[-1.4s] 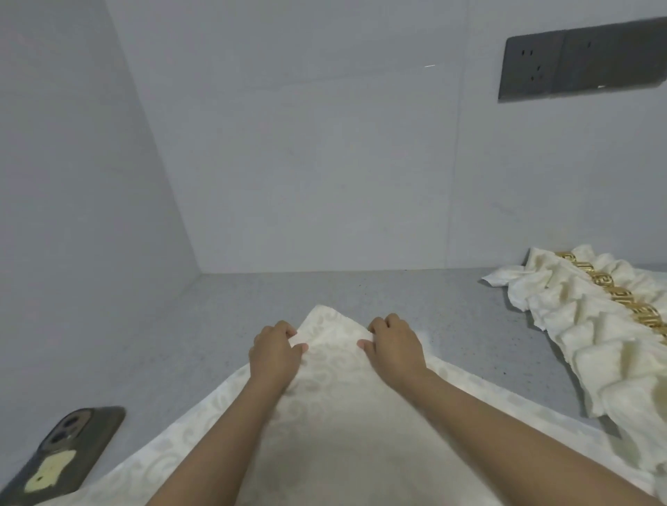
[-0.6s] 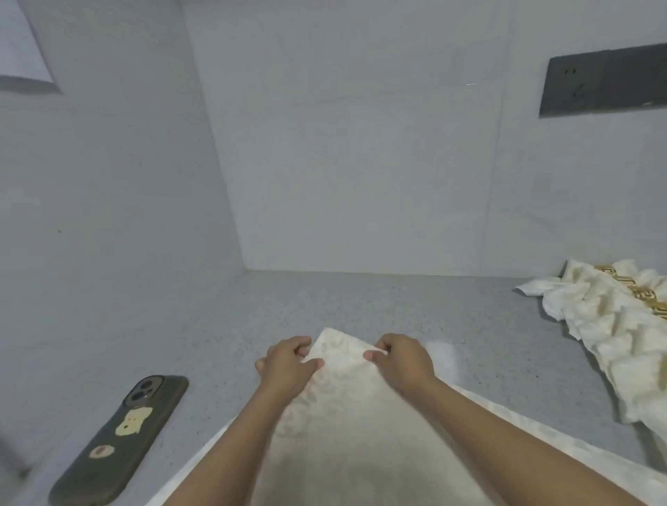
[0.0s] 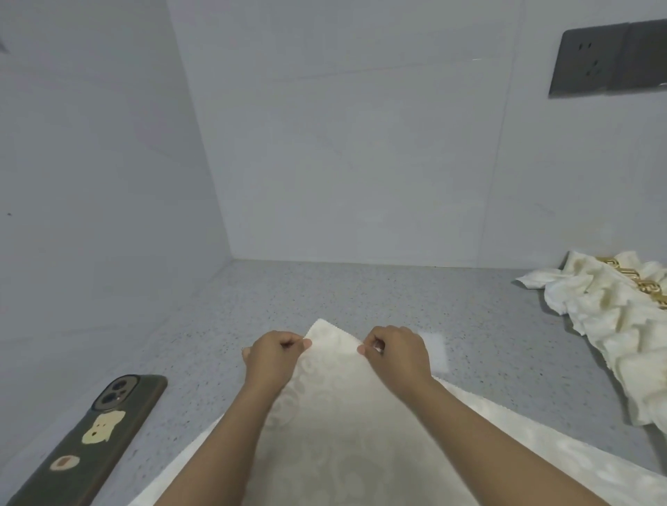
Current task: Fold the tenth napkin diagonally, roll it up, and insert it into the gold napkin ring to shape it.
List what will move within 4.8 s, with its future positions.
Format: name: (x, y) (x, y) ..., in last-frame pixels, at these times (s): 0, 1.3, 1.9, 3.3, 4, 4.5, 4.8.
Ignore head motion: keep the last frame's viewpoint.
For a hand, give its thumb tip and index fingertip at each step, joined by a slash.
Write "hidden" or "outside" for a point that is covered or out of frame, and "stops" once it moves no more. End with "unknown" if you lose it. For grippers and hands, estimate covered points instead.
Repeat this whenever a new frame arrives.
cream patterned cloth napkin: (339, 433) (340, 460) (341, 461) (338, 462) (351, 498) (354, 503) (353, 490)
left hand: (306, 334)/(302, 349) (318, 375)/(317, 370) (332, 377)/(319, 366) (328, 400)/(323, 377) (339, 444)/(321, 444) (334, 449)/(315, 443) (332, 447)/(315, 419)
right hand: (359, 339)/(363, 347) (370, 349)/(359, 355) (340, 354)/(339, 337) (345, 391)/(344, 367) (359, 433)/(368, 423) (359, 425)/(367, 408) (357, 420)/(360, 399)

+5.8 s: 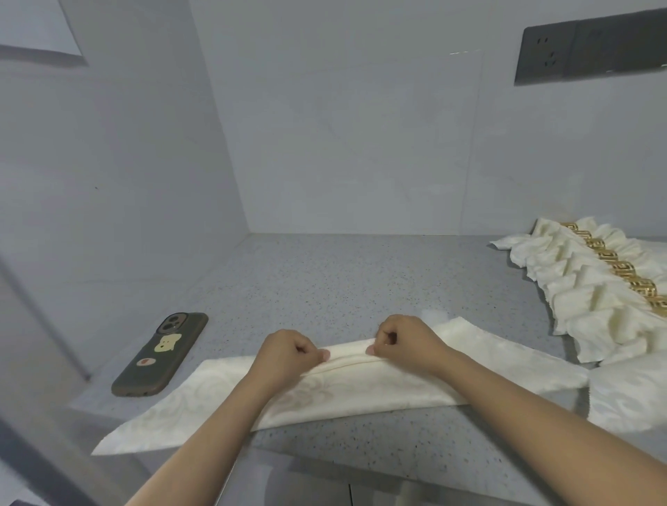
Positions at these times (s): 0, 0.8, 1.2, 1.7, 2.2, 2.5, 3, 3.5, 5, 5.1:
cream patterned cloth napkin: (349, 379) (350, 364) (354, 377) (358, 383) (362, 397) (366, 370) (362, 379) (364, 385) (332, 371) (328, 372)
left hand: (329, 352)/(315, 366) (330, 347)/(318, 342) (334, 360)/(320, 370) (347, 379)/(348, 339) (348, 407)/(352, 359) (360, 374)/(360, 337) (346, 394)/(354, 355) (357, 408)/(342, 403) (306, 362)/(315, 338) (303, 365)/(312, 343)
right hand: (365, 348)/(385, 353) (364, 339)/(372, 332) (368, 349)/(384, 360) (369, 365)/(364, 337) (380, 409)/(363, 355) (381, 372)/(375, 332) (381, 395)/(369, 368) (384, 398)/(383, 392) (338, 361)/(336, 355) (337, 360)/(324, 354)

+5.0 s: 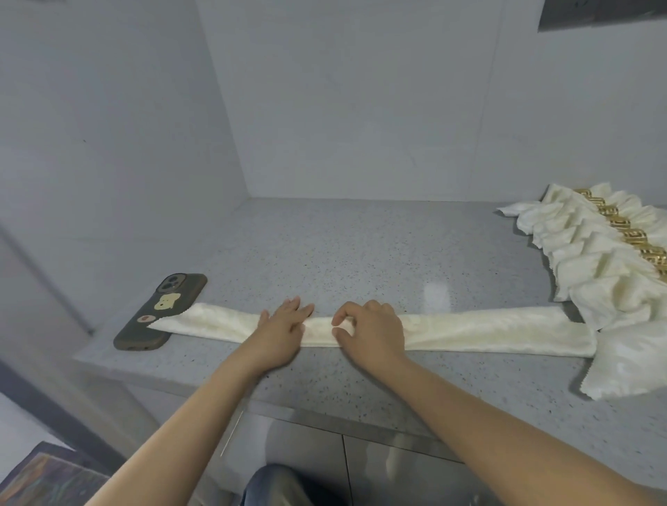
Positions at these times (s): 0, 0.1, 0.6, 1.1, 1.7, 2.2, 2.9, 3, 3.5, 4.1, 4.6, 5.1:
cream patterned cloth napkin: (328, 332) (324, 332) (318, 332) (328, 334) (338, 336) (358, 350) (375, 341) (376, 339) (381, 359) (379, 362) (380, 368) (380, 389)
left hand: (302, 323)/(312, 300) (299, 325)/(309, 305) (299, 328)/(282, 324) (309, 320)/(313, 336) (325, 329)/(322, 329) (346, 352)/(350, 315) (348, 350)/(352, 317) (348, 350)/(352, 317) (342, 338)/(352, 319) (369, 324)/(350, 352) (366, 365)/(352, 323) (354, 343)/(332, 343)
right hand: (334, 321)/(332, 316) (333, 321)/(320, 315) (311, 328)/(310, 311) (339, 325)/(329, 323) (334, 362)/(345, 364) (367, 357)/(373, 349) (400, 330)/(419, 327) (401, 329)/(412, 320) (382, 321)/(373, 326) (352, 333)/(372, 331) (375, 360)/(364, 338) (361, 373)/(364, 343)

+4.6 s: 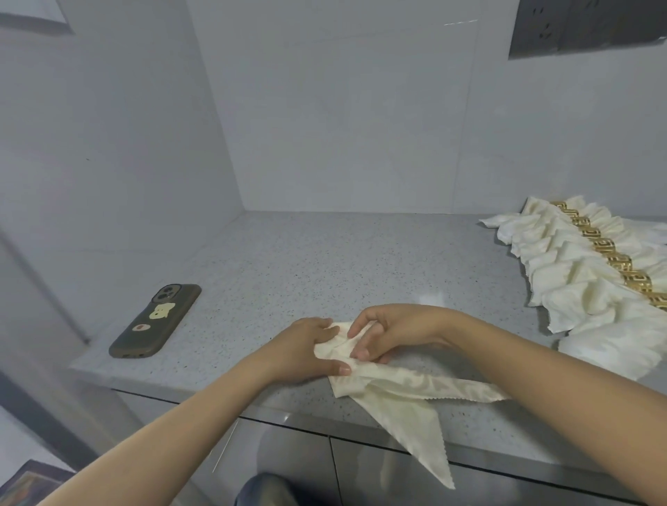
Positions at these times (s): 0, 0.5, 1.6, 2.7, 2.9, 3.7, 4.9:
cream patterned cloth napkin: (365, 370) (364, 390) (346, 371) (349, 349) (349, 344) (352, 331) (355, 325)
left hand: (351, 368)/(340, 329) (341, 348)/(319, 348) (341, 357)/(340, 320) (343, 363)/(345, 319) (335, 346)/(352, 318) (346, 340)/(353, 321) (354, 329)/(355, 315)
right hand: (359, 362)/(349, 342) (345, 373)/(348, 345) (344, 335)/(345, 333) (349, 356)/(343, 344) (354, 350)/(352, 337) (359, 330)/(353, 325) (358, 329)/(360, 324)

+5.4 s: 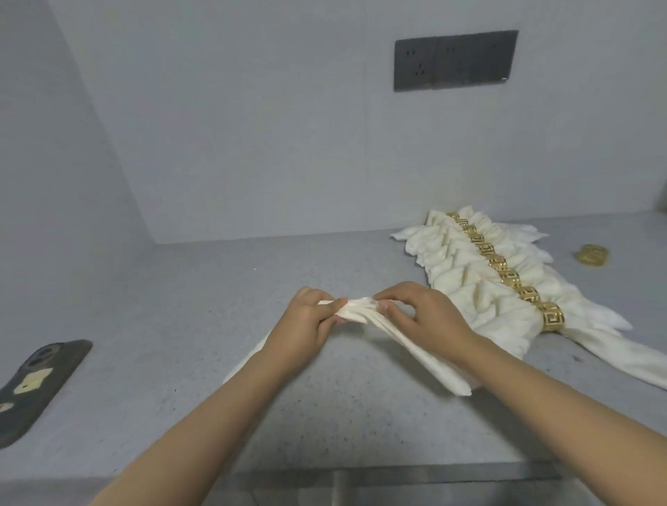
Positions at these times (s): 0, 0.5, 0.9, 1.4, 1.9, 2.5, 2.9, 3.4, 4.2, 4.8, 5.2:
cream patterned cloth napkin: (356, 311) (488, 270) (525, 261) (517, 251) (509, 247) (444, 268) (422, 284) (443, 307) (433, 304) (425, 308) (414, 325)
gold napkin ring: (591, 255) (591, 255) (591, 255) (590, 254) (585, 245) (564, 285) (541, 307) (501, 329) (488, 327) (472, 329) (458, 338)
left hand: (339, 315)/(343, 306) (464, 267)/(464, 259) (501, 258)/(505, 251) (505, 247)/(501, 241) (495, 244)/(492, 234) (425, 269)/(420, 261) (398, 292)/(401, 281) (427, 306)/(427, 291) (420, 302)/(423, 285) (414, 306)/(411, 289) (404, 329)/(400, 310)
right hand: (380, 301)/(372, 299) (540, 249)/(523, 252) (583, 248)/(570, 250) (581, 255)/(591, 240) (579, 244)/(592, 227) (563, 292)/(569, 271) (538, 320)/(547, 293) (498, 340)/(517, 317) (485, 335)/(492, 306) (469, 340)/(473, 306) (456, 346)/(462, 319)

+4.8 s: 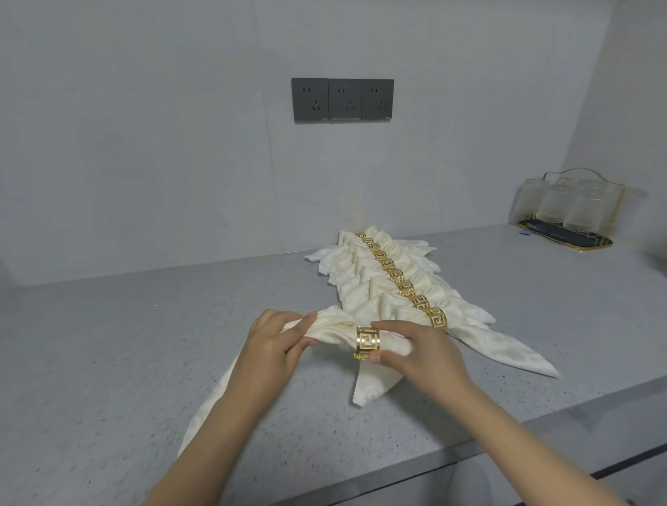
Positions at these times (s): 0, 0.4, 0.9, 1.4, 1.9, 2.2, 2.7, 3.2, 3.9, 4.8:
cream patterned cloth napkin: (325, 328) (316, 346) (295, 387) (291, 387) (292, 387) (291, 388) (286, 398) (286, 393) (286, 388) (284, 387)
gold napkin ring: (367, 342) (354, 353) (324, 383) (323, 380) (320, 380) (320, 381) (314, 388) (308, 389) stops
left hand: (313, 328)/(314, 311) (305, 352)/(305, 332) (284, 395)/(289, 366) (283, 393)/(281, 395) (295, 378)/(295, 350) (298, 377)/(306, 363) (295, 388)/(297, 369) (314, 411)/(313, 376) (317, 398)/(316, 376) (312, 403)/(312, 373)
right hand: (364, 353)/(367, 320) (353, 361)/(357, 334) (323, 387)/(326, 359) (321, 382)/(327, 361) (319, 389)/(323, 354) (319, 393)/(324, 352) (311, 402)/(313, 363) (316, 399)/(327, 396) (318, 393)/(319, 385) (320, 388)/(325, 390)

